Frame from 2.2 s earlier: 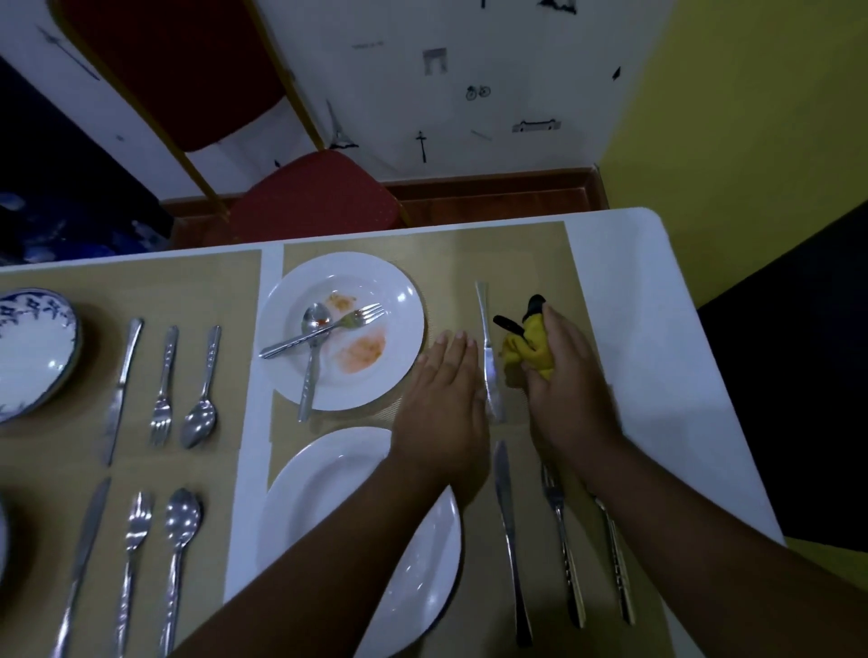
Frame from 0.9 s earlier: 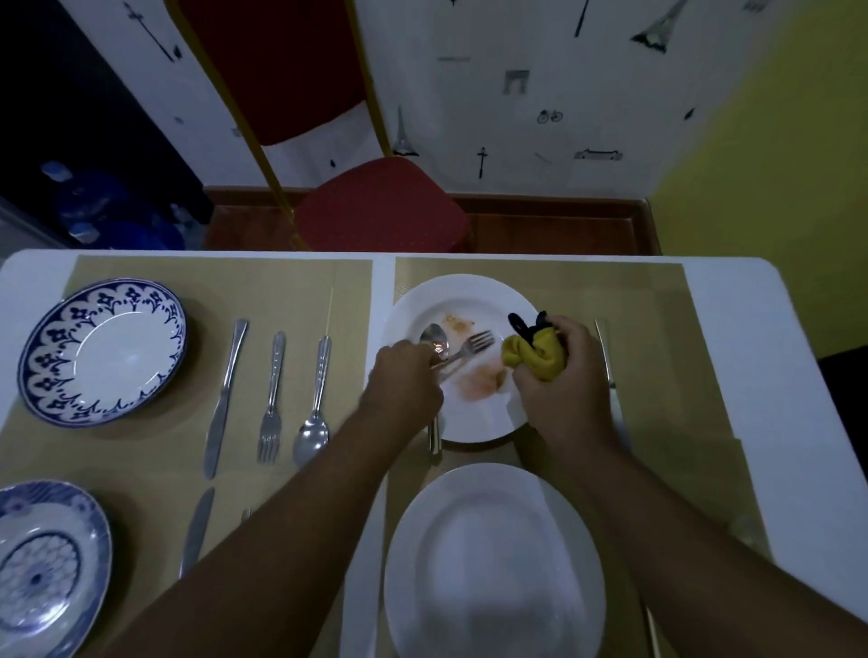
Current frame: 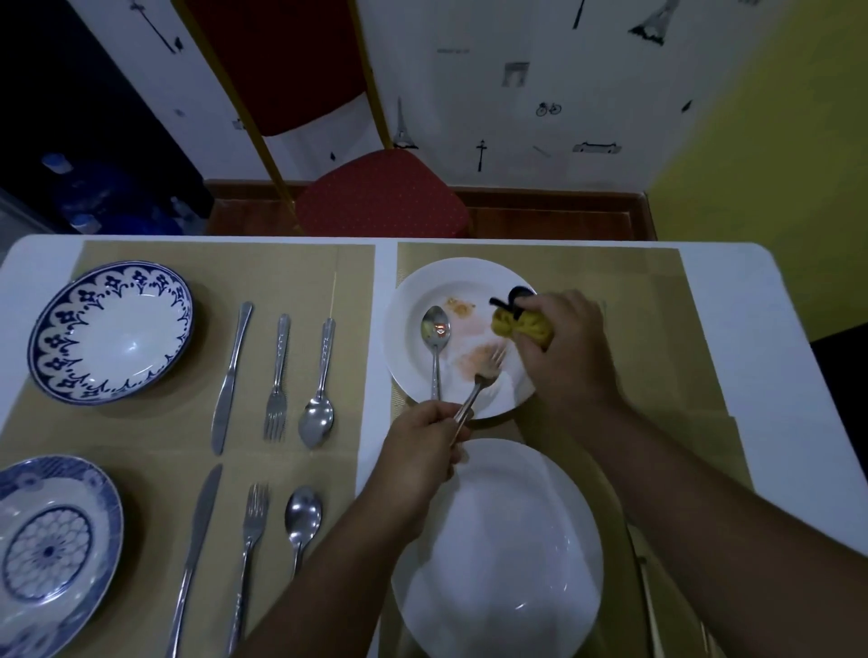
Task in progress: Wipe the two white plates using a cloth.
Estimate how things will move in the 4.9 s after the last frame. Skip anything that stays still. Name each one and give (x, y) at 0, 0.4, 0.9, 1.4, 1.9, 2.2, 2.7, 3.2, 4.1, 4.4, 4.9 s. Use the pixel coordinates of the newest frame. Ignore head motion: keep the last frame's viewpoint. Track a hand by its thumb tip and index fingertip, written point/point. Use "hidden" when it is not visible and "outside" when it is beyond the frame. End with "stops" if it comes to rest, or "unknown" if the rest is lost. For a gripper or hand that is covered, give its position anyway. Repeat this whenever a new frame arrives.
yellow cloth with black trim: (521, 322) (489, 353) (484, 360) (515, 331) (571, 383) (619, 392) (680, 414) (741, 396) (706, 382) (720, 391) (605, 366)
silver fork: (473, 395) (467, 387) (465, 412) (468, 407) (494, 403) (548, 422) (594, 421) (653, 414) (655, 381) stops
left hand: (449, 421)/(473, 412) (456, 406)/(470, 395) (456, 425)/(483, 408) (445, 439)/(472, 423) (501, 412)/(507, 413) (543, 411)/(565, 394) (605, 408)/(594, 392) (667, 400)/(656, 383) (670, 423)/(657, 366) (681, 410)/(663, 357) (536, 395)/(503, 352)
right hand: (520, 336)/(521, 302) (492, 371)/(489, 322) (485, 378)/(478, 332) (508, 345)/(509, 310) (556, 384)/(572, 351) (600, 394)/(620, 359) (660, 420)/(680, 382) (721, 402)/(743, 367) (702, 402)/(715, 354) (719, 409)/(734, 355) (623, 388)/(618, 327)

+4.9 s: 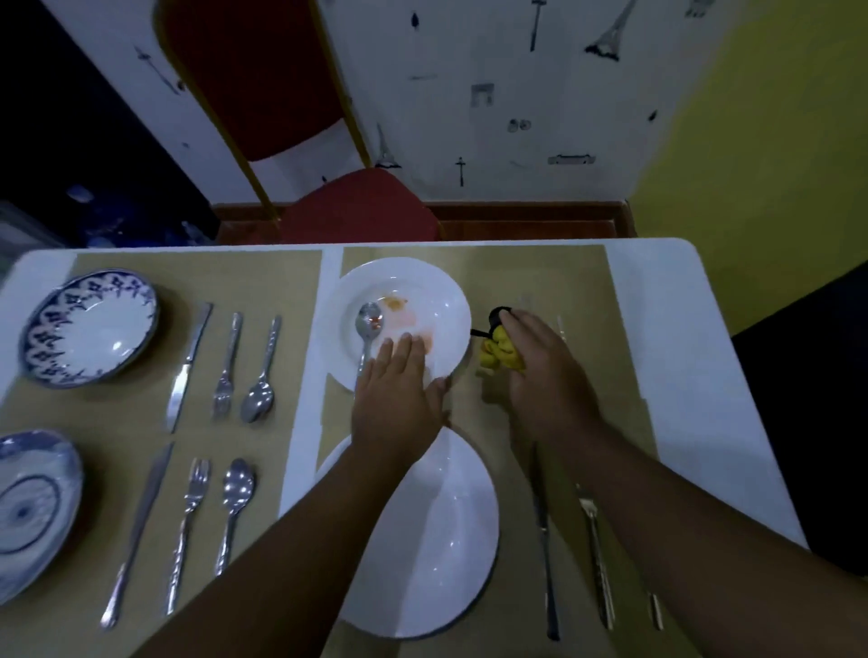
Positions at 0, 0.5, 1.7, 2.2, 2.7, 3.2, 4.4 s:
yellow cloth with black trim: (499, 346) (427, 352) (400, 300) (401, 307) (412, 313) (429, 343) (664, 377)
silver spoon: (366, 343) (367, 341) (360, 360) (366, 371) (359, 371) (367, 345) (612, 381)
left hand: (439, 373)/(417, 337) (364, 358)/(354, 359) (345, 361)/(363, 366) (352, 383)/(367, 383) (350, 385)/(358, 398) (359, 355)/(374, 360) (613, 378)/(609, 374)
right hand: (517, 365)/(508, 310) (441, 368)/(428, 319) (395, 312)/(405, 281) (400, 315)/(401, 288) (407, 323)/(411, 296) (419, 344)/(427, 319) (651, 384)/(669, 354)

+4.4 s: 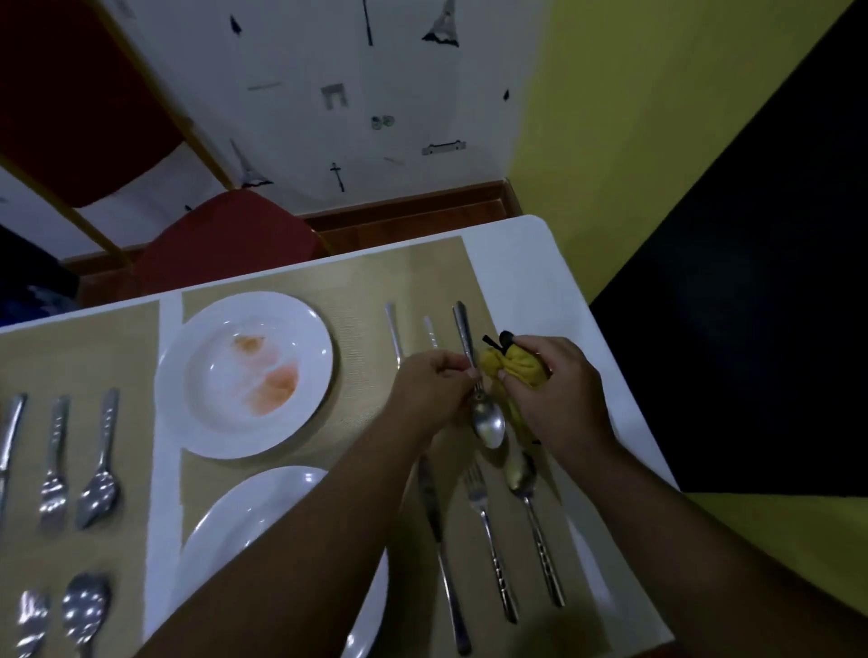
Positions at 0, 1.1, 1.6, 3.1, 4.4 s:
yellow cloth with black trim: (514, 364) (525, 347) (315, 382) (271, 608) (253, 618)
white deep plate: (244, 374) (244, 374) (244, 374) (365, 572) (256, 594)
left hand: (472, 374)/(470, 370) (481, 381)/(463, 338) (251, 411)/(212, 375) (207, 636)/(259, 613) outside/(108, 657)
right hand: (504, 374)/(514, 340) (539, 368)/(531, 316) (341, 397)/(307, 344) (293, 639)/(241, 593) (267, 644)/(231, 593)

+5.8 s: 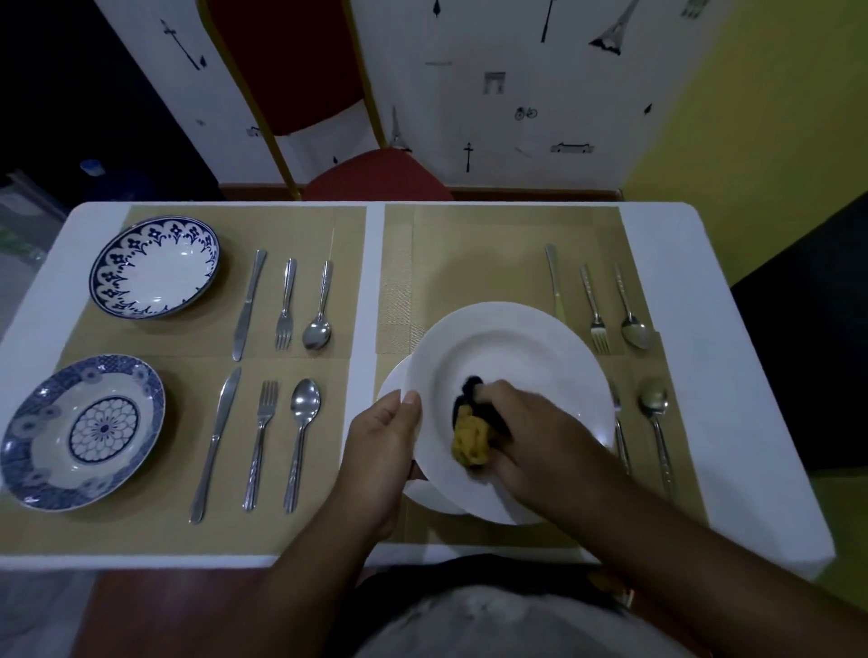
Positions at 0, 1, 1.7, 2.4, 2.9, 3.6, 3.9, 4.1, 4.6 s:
yellow cloth with black trim: (473, 429) (455, 414) (475, 437) (450, 404) (469, 282) (450, 285) (452, 280) (466, 268) (619, 323)
white deep plate: (510, 411) (492, 366) (481, 392) (468, 364) (431, 278) (444, 269) stops
left hand: (411, 394)/(439, 394) (399, 366)/(426, 366) (392, 379)/(424, 384) (379, 363)/(404, 359) (376, 295)/(391, 296) (420, 308)/(398, 274) (420, 300)/(400, 269) (429, 288)/(411, 256) (563, 318)/(542, 277)
right hand: (475, 451)/(464, 401) (460, 440)/(433, 377) (484, 451)/(468, 397) (451, 419)/(443, 365) (475, 288)/(474, 253) (463, 291)/(455, 260) (464, 286)/(458, 252) (475, 275)/(475, 238) (624, 334)/(639, 293)

